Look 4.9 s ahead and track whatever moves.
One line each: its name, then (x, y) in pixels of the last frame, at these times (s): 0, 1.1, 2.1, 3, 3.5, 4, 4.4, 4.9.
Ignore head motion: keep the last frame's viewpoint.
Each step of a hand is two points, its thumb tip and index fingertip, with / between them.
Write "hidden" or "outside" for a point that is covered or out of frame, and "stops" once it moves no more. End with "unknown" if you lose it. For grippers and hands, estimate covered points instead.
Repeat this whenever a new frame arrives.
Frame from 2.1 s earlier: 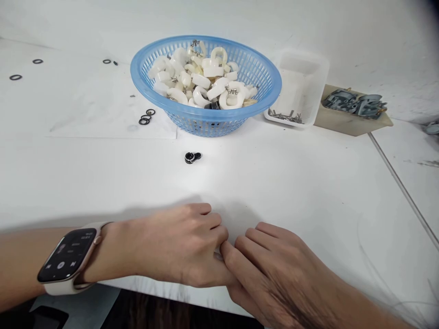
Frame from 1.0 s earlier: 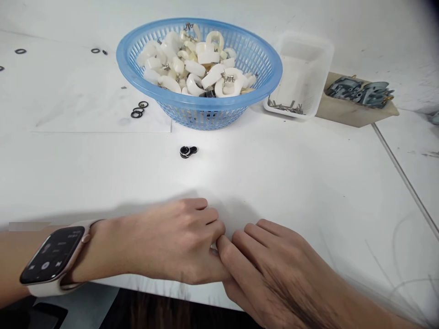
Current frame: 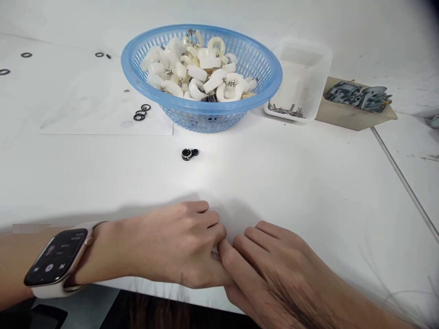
right hand: (237, 268)/(239, 279) (236, 264)/(235, 267) (235, 267)/(238, 276) (235, 264)/(239, 270) unknown

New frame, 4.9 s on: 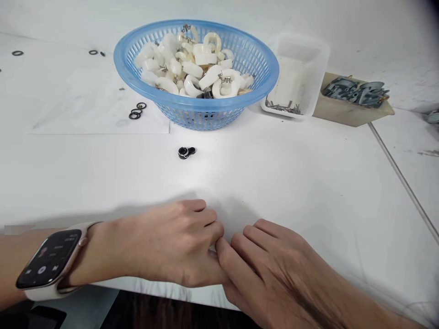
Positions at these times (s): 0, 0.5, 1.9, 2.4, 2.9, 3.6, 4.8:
left hand: (209, 245)/(198, 262) (210, 246)/(199, 262) (208, 245)/(198, 264) (211, 246)/(200, 262) (211, 246)/(200, 262) (213, 248)/(201, 257) (208, 242)/(213, 260)

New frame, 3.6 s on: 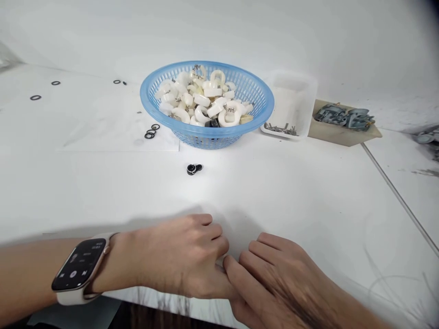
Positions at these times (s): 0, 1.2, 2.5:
left hand: (218, 262)/(207, 270) (213, 255)/(218, 273) (216, 262)/(207, 274)

